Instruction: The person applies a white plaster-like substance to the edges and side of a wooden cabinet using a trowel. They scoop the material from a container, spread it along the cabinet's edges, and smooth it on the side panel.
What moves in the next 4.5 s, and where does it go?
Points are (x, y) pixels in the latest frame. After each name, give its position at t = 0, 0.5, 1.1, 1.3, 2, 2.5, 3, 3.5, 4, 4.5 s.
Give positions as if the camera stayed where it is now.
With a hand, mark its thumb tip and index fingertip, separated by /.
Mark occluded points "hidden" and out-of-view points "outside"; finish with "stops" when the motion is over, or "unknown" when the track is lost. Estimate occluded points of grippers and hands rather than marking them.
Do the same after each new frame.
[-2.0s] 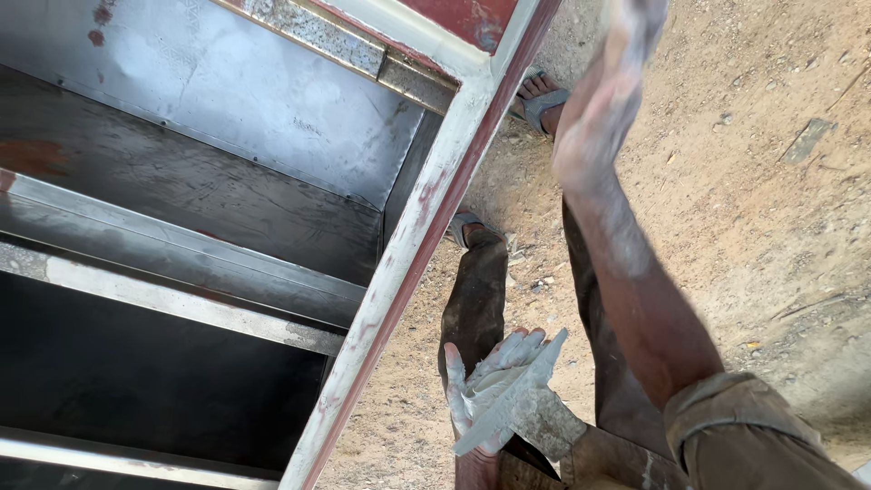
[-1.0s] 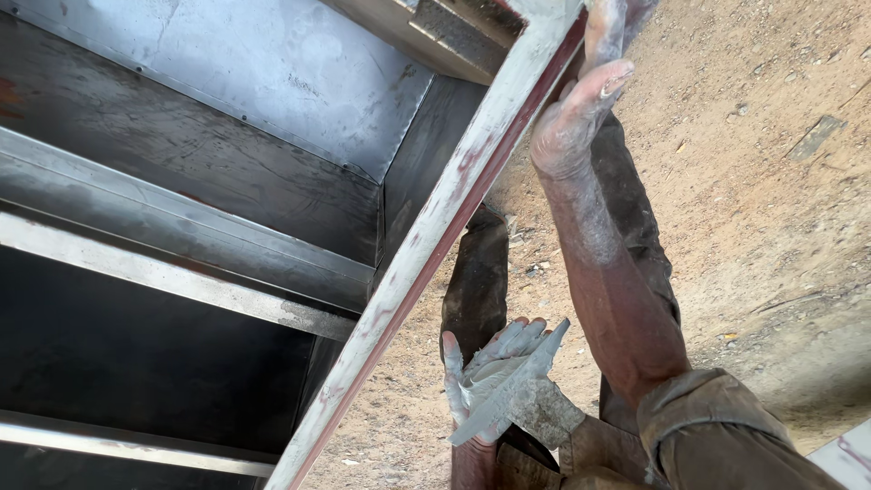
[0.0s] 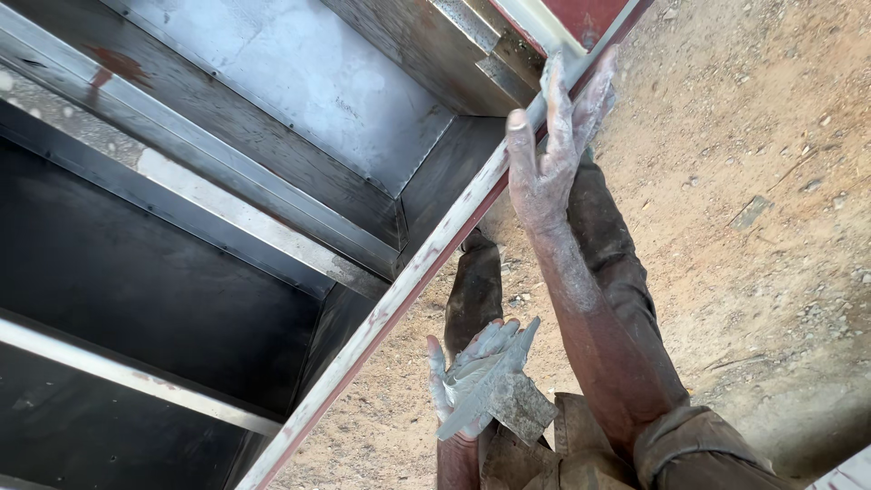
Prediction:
plaster-coated metal trowel: (504, 389) (501, 373) (560, 442) (671, 486) outside outside outside outside outside outside
left hand: (419, 348)/(498, 323) (432, 328)/(529, 314) (520, 376)/(637, 420) (648, 410)/(754, 456) outside outside outside outside outside outside
right hand: (515, 121)/(561, 67) (534, 399)/(522, 309) outside/(620, 435) outside/(736, 460) outside outside outside outside outside outside

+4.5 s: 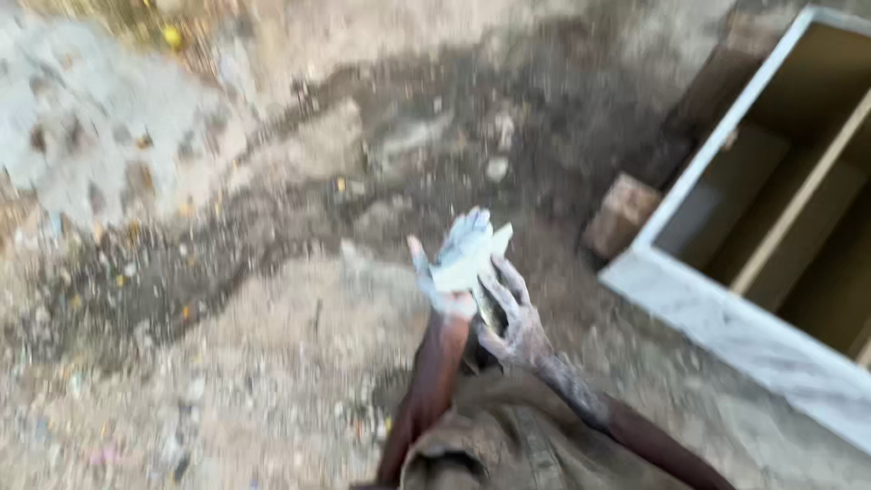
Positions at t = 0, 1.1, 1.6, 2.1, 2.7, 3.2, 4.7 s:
plaster-coated metal trowel: (476, 269) outside outside outside outside outside outside
left hand: (403, 241)/(464, 211) outside outside outside outside outside outside
right hand: (485, 326)/(486, 274) outside outside outside outside outside outside

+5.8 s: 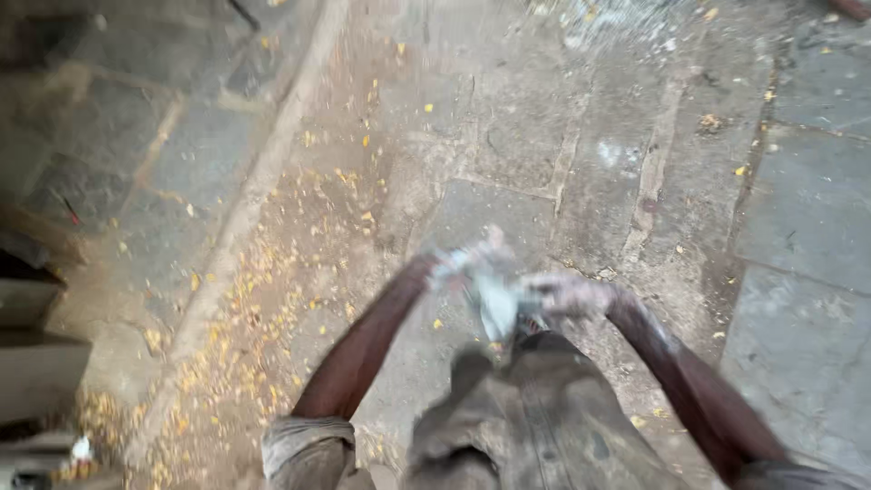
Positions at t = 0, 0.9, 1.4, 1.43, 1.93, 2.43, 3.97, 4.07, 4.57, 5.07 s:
plaster-coated metal trowel: (501, 302) outside outside outside outside hidden outside outside outside outside
left hand: (495, 241)/(514, 265) outside outside outside outside outside outside outside outside outside
right hand: (547, 307)/(519, 286) outside outside outside outside outside outside outside outside outside

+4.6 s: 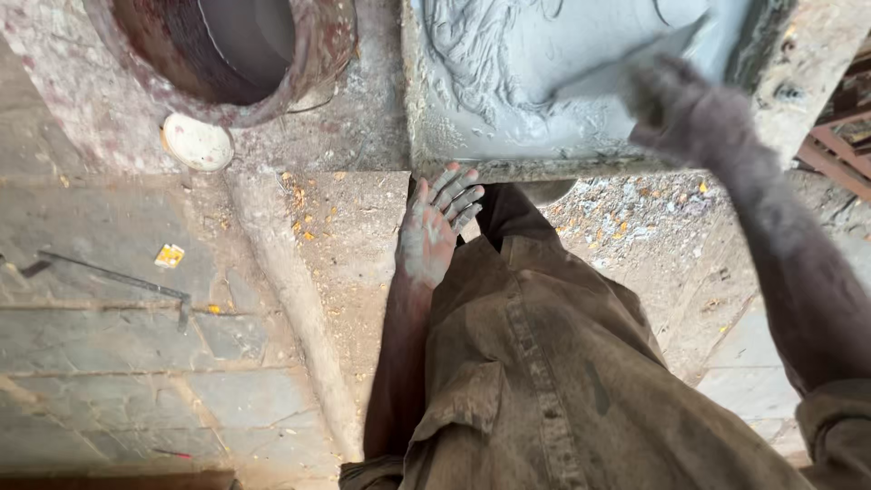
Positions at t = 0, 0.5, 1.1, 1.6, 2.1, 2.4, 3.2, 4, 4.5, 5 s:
plaster-coated metal trowel: (640, 75) (663, 56) (658, 56) (610, 106) (673, 29) (604, 21) (651, 84) (628, 144) (643, 142) (598, 140)
left hand: (419, 182)/(454, 164) (412, 181)/(452, 165) (408, 187)/(447, 168) (380, 178)/(420, 162) (388, 178)/(429, 164) (410, 183)/(447, 167) (420, 206)/(456, 191) (443, 185)/(480, 168) (571, 20)/(651, 49) (481, 11)/outside
right hand: (634, 140)/(641, 63) (660, 97)/(681, 56) (626, 74)/(666, 77) (624, 79)/(588, 86) outside (590, 80)/(622, 5) (629, 130)/(650, 92) (616, 191)/(640, 132) (617, 197)/(664, 130) (578, 203)/(606, 133)

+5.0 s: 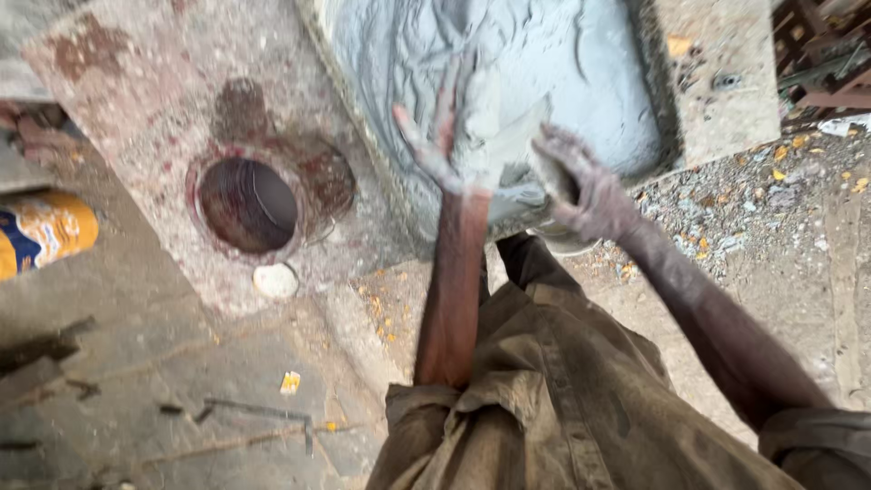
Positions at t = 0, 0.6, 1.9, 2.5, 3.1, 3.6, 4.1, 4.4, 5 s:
plaster-coated metal trowel: (533, 147) (628, 142) (570, 92) (631, 136) (556, 155) (576, 148) (565, 139) (588, 127) (594, 120)
left hand: (379, 97)/(463, 39) (414, 141)/(484, 102) (413, 237)/(454, 209) (454, 132)/(487, 118) (460, 91)/(518, 54) (406, 116)/(453, 71) (420, 204)/(470, 177) (419, 160)/(474, 140) (391, 168)/(429, 142)
right hand: (541, 204)/(539, 139) (644, 166)/(603, 146) (565, 118)/(570, 82) (655, 168)/(624, 123) (565, 198)/(558, 138) (584, 189)/(580, 132) (563, 174)/(566, 134) (618, 170)/(615, 125) (613, 175)/(617, 113)

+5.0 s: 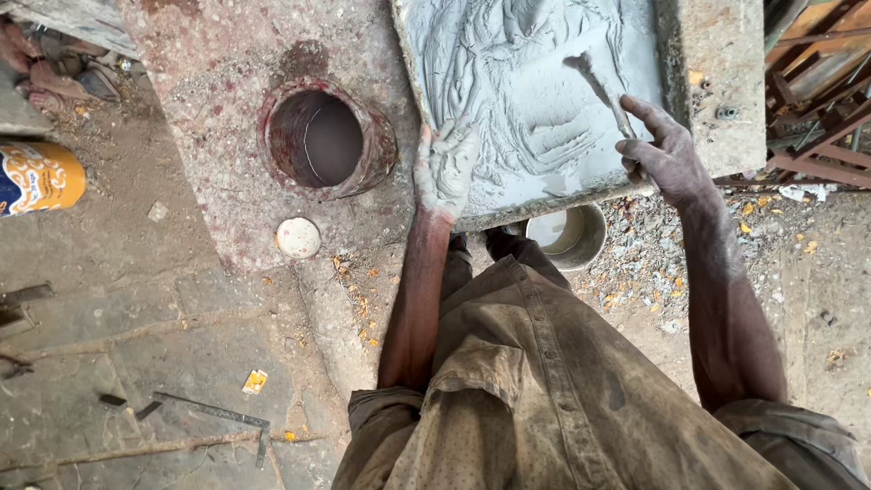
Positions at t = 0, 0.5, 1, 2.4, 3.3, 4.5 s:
plaster-coated metal trowel: (608, 102) (649, 105) (590, 111) (594, 161) (720, 411) outside
left hand: (421, 125)/(456, 112) (466, 53)/(545, 43) (476, 72)/(551, 58) outside (688, 302)/(695, 332) outside
right hand: (621, 150)/(627, 101) (688, 158)/(658, 95) (599, 161)/(593, 101) (636, 179)/(623, 226) (633, 413)/(717, 417) outside

